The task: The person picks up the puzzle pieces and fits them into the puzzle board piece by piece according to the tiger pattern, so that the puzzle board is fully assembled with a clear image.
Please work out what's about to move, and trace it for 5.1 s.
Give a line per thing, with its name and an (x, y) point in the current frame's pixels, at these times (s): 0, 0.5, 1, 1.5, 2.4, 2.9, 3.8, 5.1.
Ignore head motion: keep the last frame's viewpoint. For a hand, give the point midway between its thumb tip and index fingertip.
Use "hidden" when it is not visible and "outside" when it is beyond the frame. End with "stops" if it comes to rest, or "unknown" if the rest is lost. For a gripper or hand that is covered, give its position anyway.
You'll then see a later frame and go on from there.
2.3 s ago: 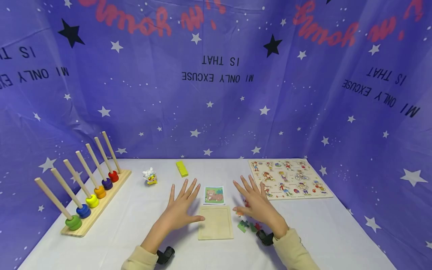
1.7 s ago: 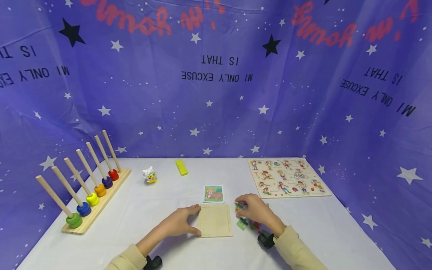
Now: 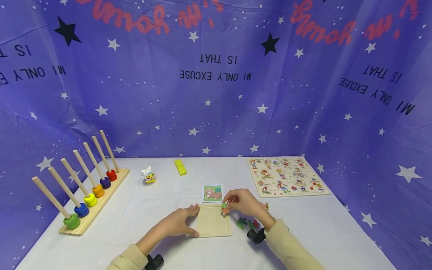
green and orange corner puzzle piece: (225, 208) (212, 213) (207, 212) stops
right hand: (224, 207) (210, 210) (205, 209) (204, 210) (204, 213) (205, 213) (219, 208) (250, 210)

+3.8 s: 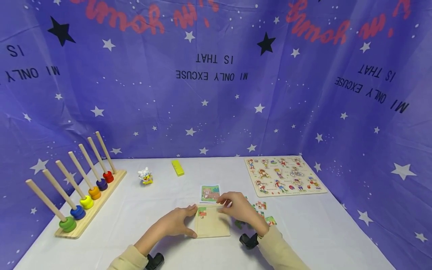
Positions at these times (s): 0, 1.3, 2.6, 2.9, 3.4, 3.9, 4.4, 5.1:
green and orange edge puzzle piece: hidden (250, 209) (251, 208) (251, 211) (241, 207) (228, 210) (217, 211) (209, 211)
right hand: (217, 208) (248, 210) (251, 211) (252, 211) (243, 207) (230, 208) (219, 209) (211, 208)

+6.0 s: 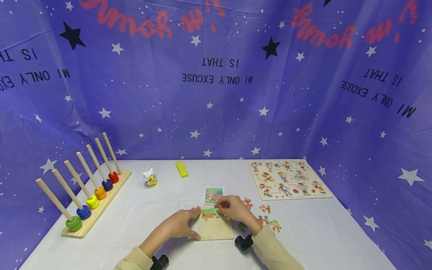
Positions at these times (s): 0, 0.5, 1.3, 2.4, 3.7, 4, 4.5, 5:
green and blue corner puzzle piece: (242, 227) (242, 227) (242, 227) (242, 227) (244, 226) (244, 225) (242, 217) (236, 216)
right hand: (215, 210) (216, 213) (215, 216) (222, 214) (243, 230) (244, 225) (240, 214) (235, 214)

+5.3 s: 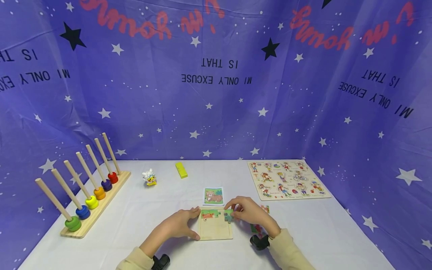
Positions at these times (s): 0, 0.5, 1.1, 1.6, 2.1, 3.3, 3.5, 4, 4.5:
right hand: (227, 213) (222, 211) (221, 211) (221, 212) (219, 215) (220, 215) (225, 211) (239, 209) (254, 211)

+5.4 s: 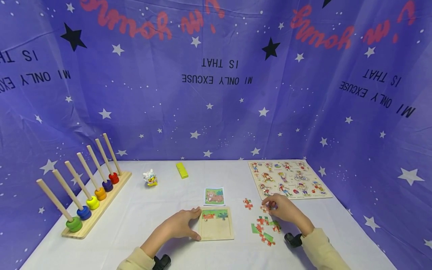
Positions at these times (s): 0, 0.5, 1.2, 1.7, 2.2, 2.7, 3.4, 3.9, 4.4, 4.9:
tiger face puzzle piece: (265, 208) (268, 209) (261, 208) (248, 213) (234, 215) (223, 217) (210, 219) (207, 221) stops
right hand: (265, 210) (267, 211) (259, 210) (246, 212) (233, 212) (222, 215) (211, 218) (207, 220) (207, 225) (206, 224)

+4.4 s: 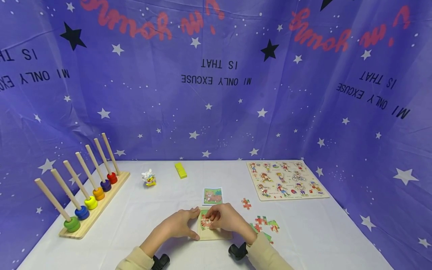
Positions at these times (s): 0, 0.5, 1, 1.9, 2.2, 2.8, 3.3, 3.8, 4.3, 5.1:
orange tiger body puzzle piece: (246, 203) (246, 203) (246, 203) hidden hidden (246, 202) (247, 202) (244, 204) (232, 208) (216, 221)
right hand: (206, 224) (205, 224) (203, 224) (221, 211) (235, 204) (244, 205) (245, 205) (242, 200) (230, 203) (214, 217)

